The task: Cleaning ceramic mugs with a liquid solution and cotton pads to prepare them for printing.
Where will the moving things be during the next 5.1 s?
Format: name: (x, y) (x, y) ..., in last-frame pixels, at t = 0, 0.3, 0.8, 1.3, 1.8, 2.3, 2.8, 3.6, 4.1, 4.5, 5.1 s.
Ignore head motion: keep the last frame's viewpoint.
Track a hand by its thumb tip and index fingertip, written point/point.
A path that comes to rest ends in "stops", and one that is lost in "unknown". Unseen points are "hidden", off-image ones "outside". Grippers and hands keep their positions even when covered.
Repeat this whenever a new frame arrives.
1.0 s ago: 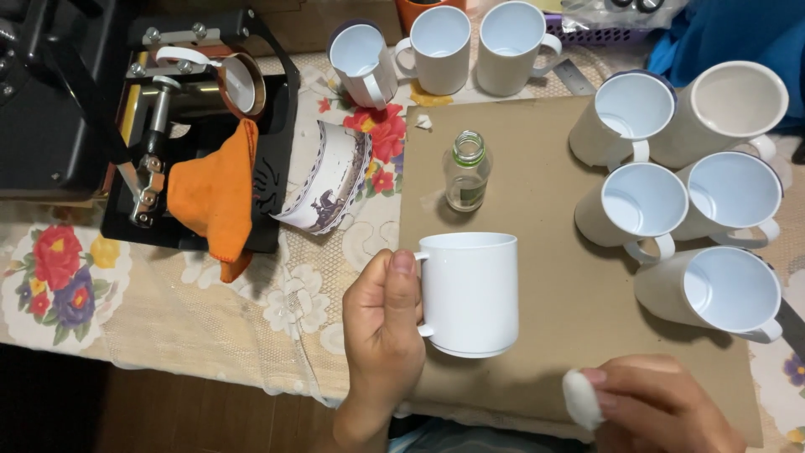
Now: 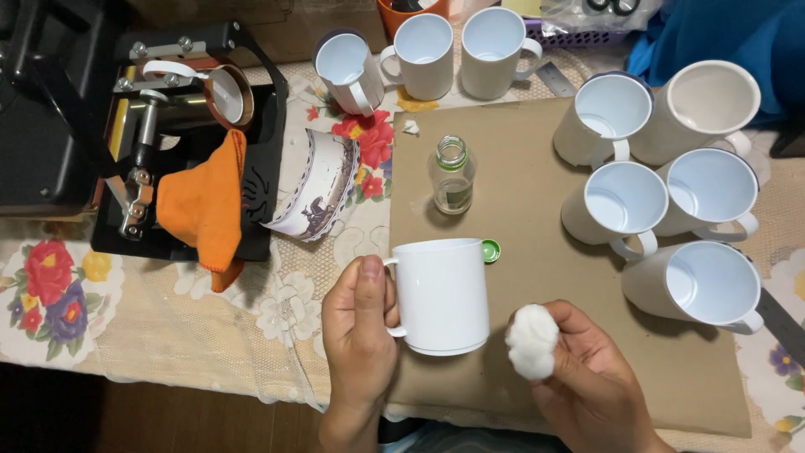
white mug: (441, 297) (386, 294) (372, 301) (382, 285) (437, 290) (488, 304) (513, 330) (525, 309) (509, 297) (461, 266) (348, 253)
white cotton pad: (532, 341) (552, 301) (481, 107) (439, 130) stops
left hand: (373, 265)/(376, 313) (317, 289)/(331, 332) (311, 311)/(322, 340) (314, 285)/(333, 318) (391, 274)/(388, 310) (450, 403)/(391, 245) (495, 376)/(450, 263) (497, 358)/(469, 252) (487, 336)/(453, 250) (439, 312)/(409, 227) (348, 286)/(295, 243)
right hand: (544, 347)/(529, 324) (565, 315)/(565, 273) (486, 123)/(501, 114) (509, 129)/(512, 122) (460, 396)/(511, 209) (519, 407)/(561, 189) (546, 400)/(575, 196) (577, 444)/(736, 220) (677, 398)/(787, 243) (578, 332)/(597, 338) (558, 374)/(543, 356)

